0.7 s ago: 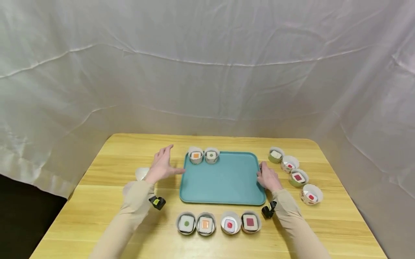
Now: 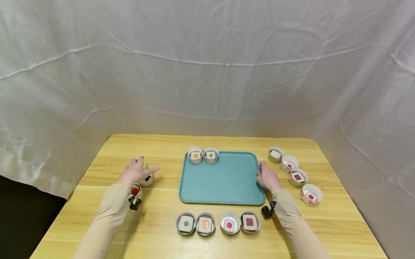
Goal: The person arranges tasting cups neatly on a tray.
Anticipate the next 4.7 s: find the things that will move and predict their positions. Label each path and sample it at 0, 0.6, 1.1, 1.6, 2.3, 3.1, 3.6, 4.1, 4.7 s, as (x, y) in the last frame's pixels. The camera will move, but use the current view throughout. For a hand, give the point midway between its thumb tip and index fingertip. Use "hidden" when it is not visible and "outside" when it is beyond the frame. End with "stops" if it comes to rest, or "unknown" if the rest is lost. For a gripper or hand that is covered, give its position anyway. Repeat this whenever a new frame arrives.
tasting cup with black-and-white sushi piece: (146, 178) (146, 178) (146, 177) (146, 175) (148, 175) (152, 169) (160, 165) (169, 163) hidden
left hand: (152, 162) (155, 164) (157, 173) (153, 175) (150, 179) (157, 170) (163, 167) (173, 164) unknown

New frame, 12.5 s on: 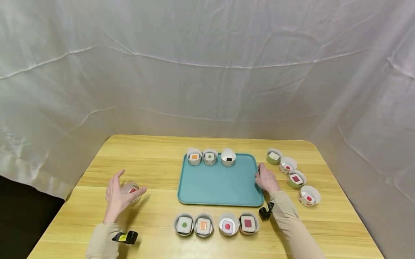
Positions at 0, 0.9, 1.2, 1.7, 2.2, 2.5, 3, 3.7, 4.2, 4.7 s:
tasting cup with red-topped sushi piece: (131, 193) (132, 191) (132, 191) (134, 190) (136, 188) (140, 185) (150, 181) (167, 175) (178, 174) hidden
left hand: (136, 180) (133, 186) (134, 187) (135, 188) (137, 185) (142, 183) (154, 180) (170, 175) (183, 174) unknown

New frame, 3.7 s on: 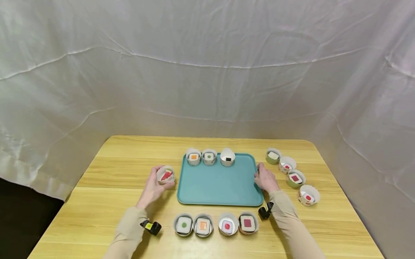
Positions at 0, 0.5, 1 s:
tasting cup with red-topped sushi piece: (166, 176) (177, 175) hidden
left hand: (170, 176) (183, 174) unknown

